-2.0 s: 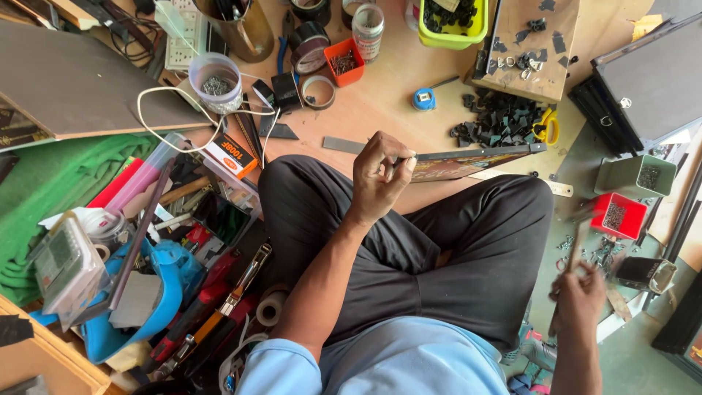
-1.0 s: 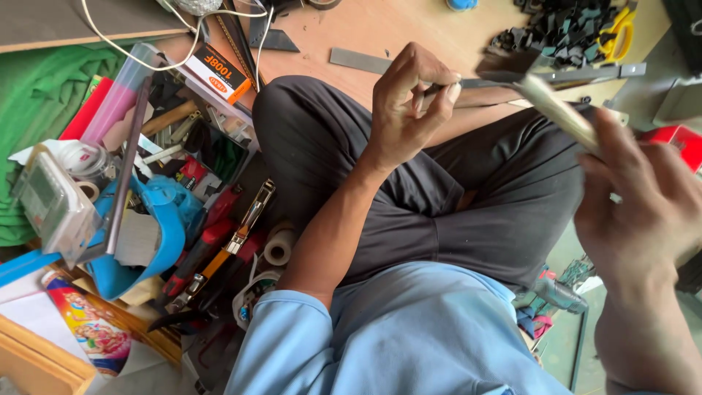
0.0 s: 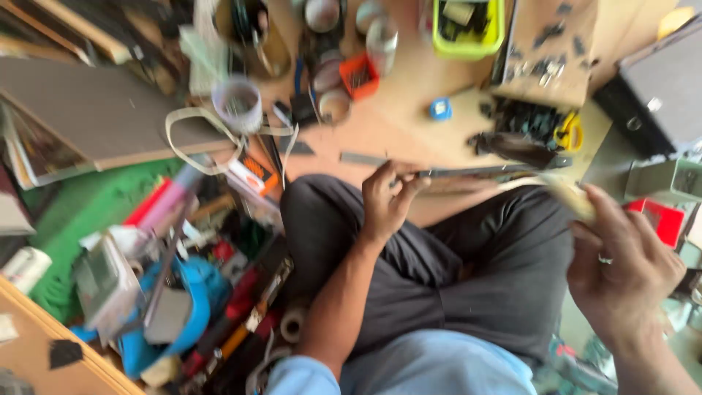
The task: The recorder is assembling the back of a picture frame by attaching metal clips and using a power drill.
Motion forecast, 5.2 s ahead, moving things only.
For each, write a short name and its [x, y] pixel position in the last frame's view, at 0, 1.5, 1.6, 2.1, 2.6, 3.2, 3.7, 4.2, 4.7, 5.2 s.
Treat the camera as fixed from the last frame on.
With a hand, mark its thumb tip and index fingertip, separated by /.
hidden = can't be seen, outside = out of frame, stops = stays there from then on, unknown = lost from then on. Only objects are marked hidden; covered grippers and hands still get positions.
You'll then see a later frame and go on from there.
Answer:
black picture frame with grey backing: [483, 179] [491, 238] [487, 247] [456, 253] [464, 248] [467, 247] [461, 240] [454, 235] stops
wooden-handled hammer: [568, 197] [574, 330] stops
left hand: [428, 174]/[419, 167] [516, 294]/[541, 262] [511, 289]/[531, 256] [537, 243]/[557, 219] [537, 248]/[552, 223] [536, 234]/[541, 218] [532, 238]/[544, 219] [530, 248]/[534, 236] [535, 250]/[536, 237] [533, 253]/[538, 241]
right hand: [582, 219]/[594, 191] [580, 264]/[589, 242] [572, 256]/[583, 233] [531, 238]/[529, 209] unknown

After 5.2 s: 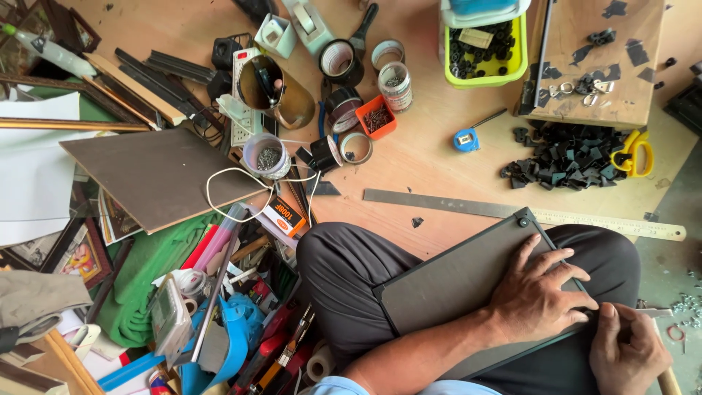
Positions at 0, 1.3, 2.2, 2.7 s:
left hand: [581, 323]/[587, 308] [579, 333]/[592, 321] [578, 330]/[579, 323] [579, 331]/[576, 324]

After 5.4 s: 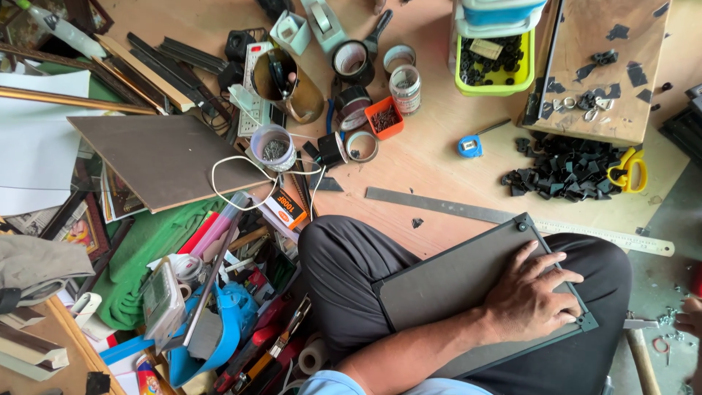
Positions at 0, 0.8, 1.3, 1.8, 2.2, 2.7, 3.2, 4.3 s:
black picture frame with grey backing: [483, 296] [483, 304] [495, 305] [499, 300] [498, 300] [496, 303] [487, 306] [486, 303]
left hand: [570, 319]/[567, 316] [570, 319]/[566, 309] [582, 335]/[578, 325] [587, 331]/[583, 323] [589, 337]/[585, 328] [592, 332]/[592, 321] [578, 330]/[578, 322] [579, 329]/[585, 316]
right hand: [686, 299]/[681, 305] [641, 348]/[643, 354] [596, 337]/[599, 342] [599, 334]/[605, 339] [599, 337]/[606, 345] [610, 341]/[608, 340] [597, 336]/[594, 334] [597, 335]/[601, 327]

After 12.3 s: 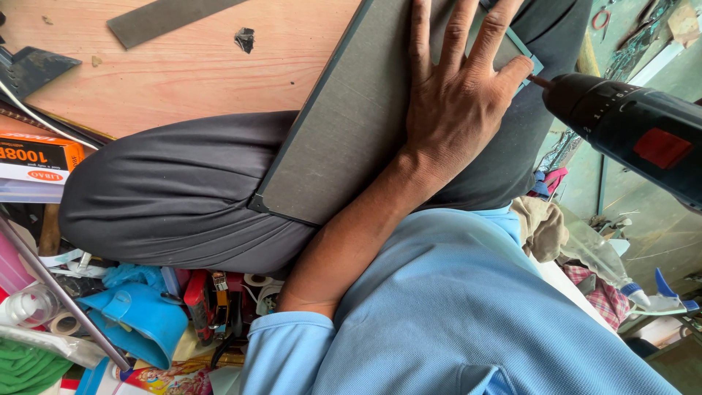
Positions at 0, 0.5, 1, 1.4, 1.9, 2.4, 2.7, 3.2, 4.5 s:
black picture frame with grey backing: [395, 104] [405, 105] [411, 109] [461, 213] [403, 152] [398, 163] [396, 159] [391, 144] [388, 153]
dark teal cordless drill: hidden hidden [602, 128] [562, 169] stops
long steel ruler: [203, 5] [203, 5] [203, 5] [203, 5] [203, 5] [203, 5] [203, 5] outside outside
left hand: [510, 67]/[512, 73] [538, 75]/[540, 69] [580, 107]/[638, 5] [694, 271]/[659, 176] [239, 198]/[222, 173] [183, 28]/outside outside outside outside

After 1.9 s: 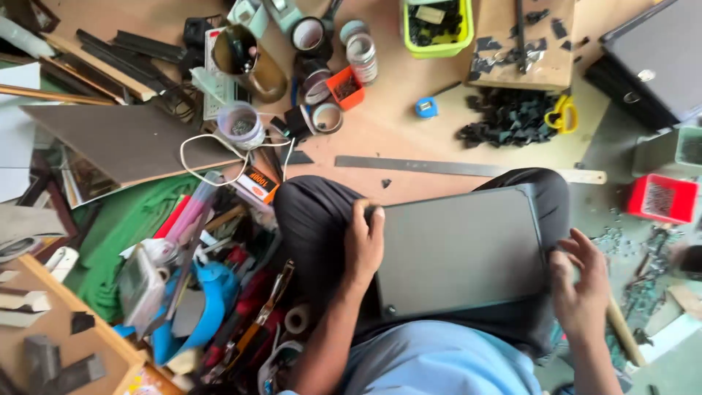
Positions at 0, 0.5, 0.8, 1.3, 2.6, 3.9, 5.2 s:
long steel ruler: [469, 169] [469, 169] [469, 169] [482, 158] [467, 161] [457, 192] [529, 241]
left hand: [381, 207]/[378, 200] [391, 161]/[388, 148] [401, 162]/[404, 140] [400, 149]/[403, 146] [370, 161]/[370, 156] [356, 153]/[377, 163] [509, 200]/[491, 175]
right hand: [568, 260]/[582, 234] [516, 254]/[533, 223] [515, 246]/[529, 218] [512, 238]/[524, 215] [516, 227]/[521, 209] [564, 245]/[601, 216] [555, 327]/[573, 298]

